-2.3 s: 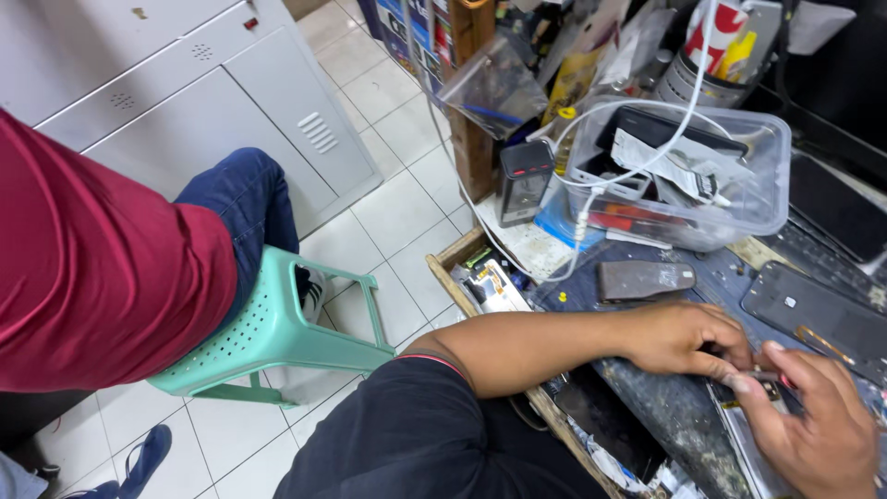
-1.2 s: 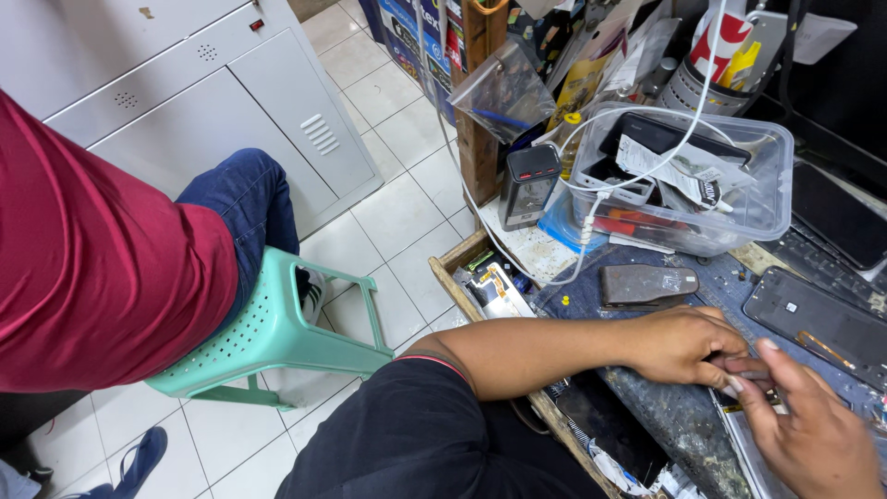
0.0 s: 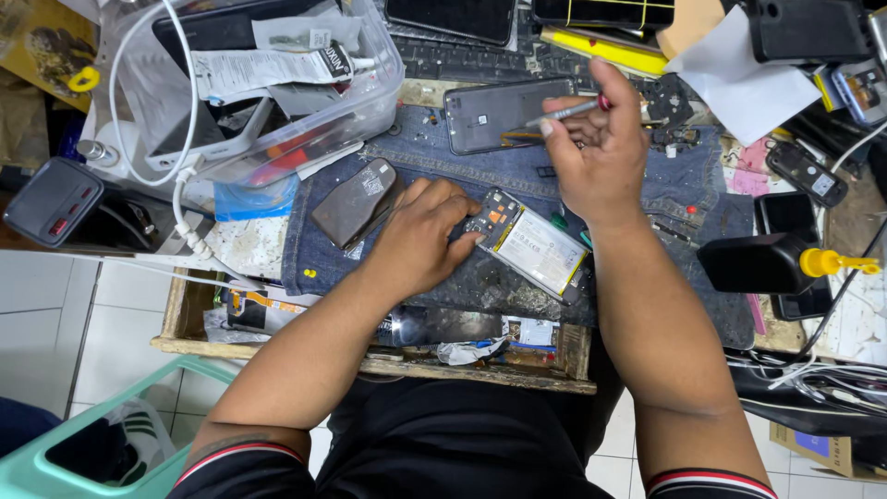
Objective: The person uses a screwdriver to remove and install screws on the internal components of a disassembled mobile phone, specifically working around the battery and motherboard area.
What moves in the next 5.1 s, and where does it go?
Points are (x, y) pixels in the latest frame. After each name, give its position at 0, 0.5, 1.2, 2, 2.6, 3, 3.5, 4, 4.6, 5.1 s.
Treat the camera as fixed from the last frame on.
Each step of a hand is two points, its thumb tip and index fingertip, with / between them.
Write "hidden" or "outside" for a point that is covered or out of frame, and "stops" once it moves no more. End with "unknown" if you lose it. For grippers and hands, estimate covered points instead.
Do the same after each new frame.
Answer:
silver precision screwdriver with red cap: (568, 112) (523, 119) (530, 126) (537, 155) (535, 155) (533, 159) (528, 169) (506, 189) stops
left hand: (476, 242)/(474, 213) (480, 242)/(478, 216) (479, 239)/(474, 213) (454, 222)/(470, 202) stops
right hand: (550, 125)/(598, 72) (509, 135)/(539, 77) (514, 141)/(548, 89) (524, 172)/(541, 115) (523, 171)/(540, 116) (519, 177)/(538, 123) (514, 184)/(533, 133) (496, 202)/(500, 154) (485, 199)/(491, 141) (485, 205)/(491, 146)

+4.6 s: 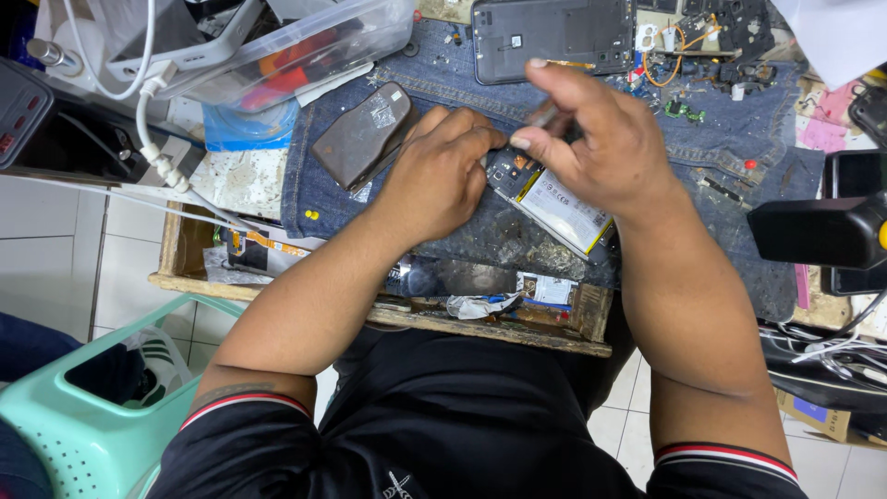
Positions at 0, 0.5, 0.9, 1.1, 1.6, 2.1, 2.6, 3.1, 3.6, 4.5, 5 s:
silver precision screwdriver with red cap: (541, 122) (539, 125) (617, 91) (659, 72) (779, 20) (634, 46) (630, 45) (747, 29) (665, 47) (612, 93) (595, 89)
opened phone with exposed battery and cracked screen: (554, 201) (554, 205) (544, 210) (544, 215) (559, 199) (551, 195) (545, 176) (550, 176) (548, 191) (554, 187) (553, 184)
left hand: (475, 167)/(501, 141) (477, 172)/(501, 151) (480, 170)/(497, 155) (480, 172)/(496, 154) (472, 178)/(499, 156) (471, 185)/(498, 155) (470, 181)/(494, 150) (479, 178)/(489, 152) (477, 190)/(486, 161) (490, 201)/(504, 160) (489, 215)/(517, 178)
right hand: (518, 138)/(534, 62) (517, 146)/(533, 68) (510, 153)/(487, 122) (505, 155)/(480, 127) (709, 35)/outside (604, 64)/(671, 1) (602, 64)/outside (705, 50)/outside (637, 65)/outside (600, 107)/(639, 27) (575, 115)/(602, 39)

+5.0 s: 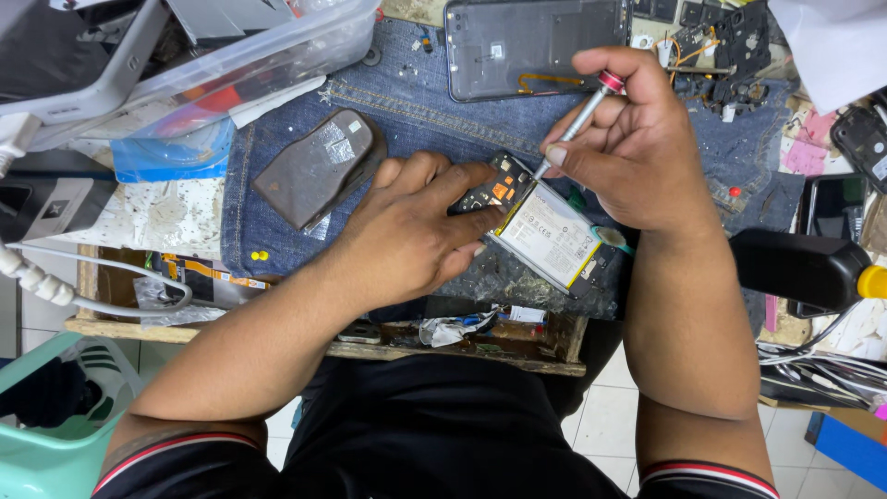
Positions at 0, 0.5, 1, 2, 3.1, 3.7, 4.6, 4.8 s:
silver precision screwdriver with red cap: (578, 122) (577, 121) (572, 140) (545, 187) (549, 194) (542, 197) (573, 186) (615, 179)
opened phone with exposed battery and cracked screen: (541, 226) (540, 225) (536, 228) (524, 229) (524, 225) (522, 225) (527, 226) (531, 220)
left hand: (472, 258)/(502, 219) (473, 260)/(503, 220) (470, 261)/(500, 219) (467, 260)/(494, 225) (467, 256)/(495, 221) (468, 255)/(494, 219) (469, 253)/(491, 198) (469, 243)/(493, 186)
right hand: (557, 148)/(585, 70) (553, 148)/(581, 69) (543, 168)/(577, 94) (521, 205)/(554, 173) (536, 198)/(555, 170) (521, 205)/(549, 174) (572, 181)/(593, 153) (595, 185)/(585, 153)

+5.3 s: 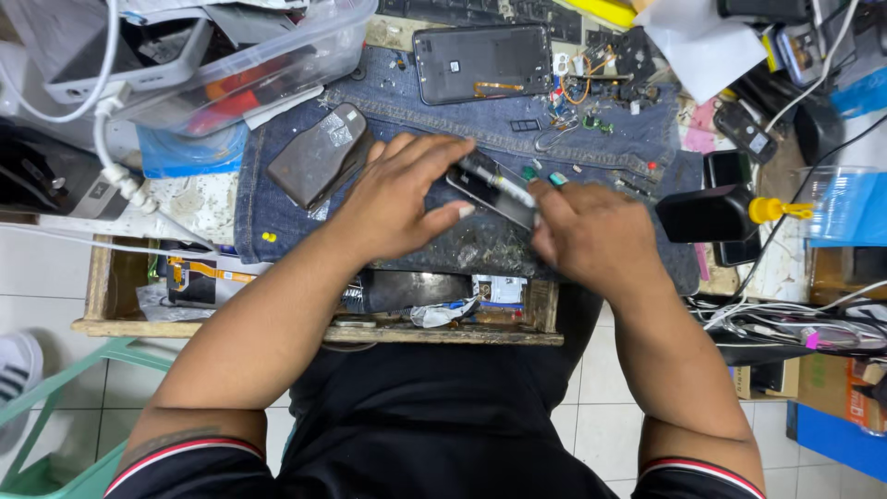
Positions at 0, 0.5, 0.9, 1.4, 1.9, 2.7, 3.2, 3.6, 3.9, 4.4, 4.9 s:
silver precision screwdriver with red cap: hidden hidden hidden (595, 177) (591, 197) (583, 237) (540, 220) (505, 204) (502, 206) (496, 204) (488, 201)
opened phone with exposed battery and cracked screen: (496, 190) (524, 175) (592, 126) (548, 147) (549, 114) (473, 173) stops
left hand: (459, 211)/(470, 140) (487, 168)/(467, 127) (467, 156)/(461, 125) (457, 150)/(457, 124) (463, 159)/(460, 119) (459, 174)/(470, 128) (472, 168)/(472, 136) stops
right hand: (535, 218)/(535, 182) (541, 213)/(541, 175) (605, 145)/(606, 134) (579, 149)/(579, 140) (579, 162)/(589, 144) (560, 220)/(591, 203) (522, 222)/(571, 234) (486, 214)/(533, 227) (481, 215)/(530, 230) (478, 210)/(524, 227) (477, 209)/(504, 219)

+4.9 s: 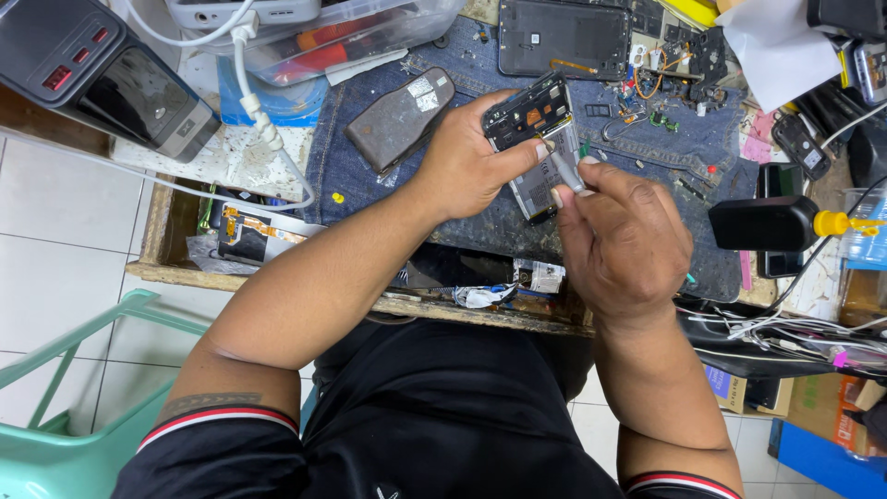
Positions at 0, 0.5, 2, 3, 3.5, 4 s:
silver precision screwdriver with red cap: (571, 179) (572, 180) (580, 179) (676, 194) (690, 202) (680, 196)
opened phone with exposed battery and cracked screen: (536, 147) (536, 146) (539, 149) (550, 152) (613, 103) (590, 68)
left hand: (545, 148)/(547, 114) (542, 147)/(545, 108) (546, 151)/(551, 109) (558, 158)/(560, 115) (571, 102)/(587, 72) (545, 90)/(553, 66)
right hand: (554, 186)/(588, 199) (557, 184)/(586, 200) (570, 182)/(603, 182) (674, 198)/(697, 210) (696, 201)/(712, 211) (689, 197)/(711, 204)

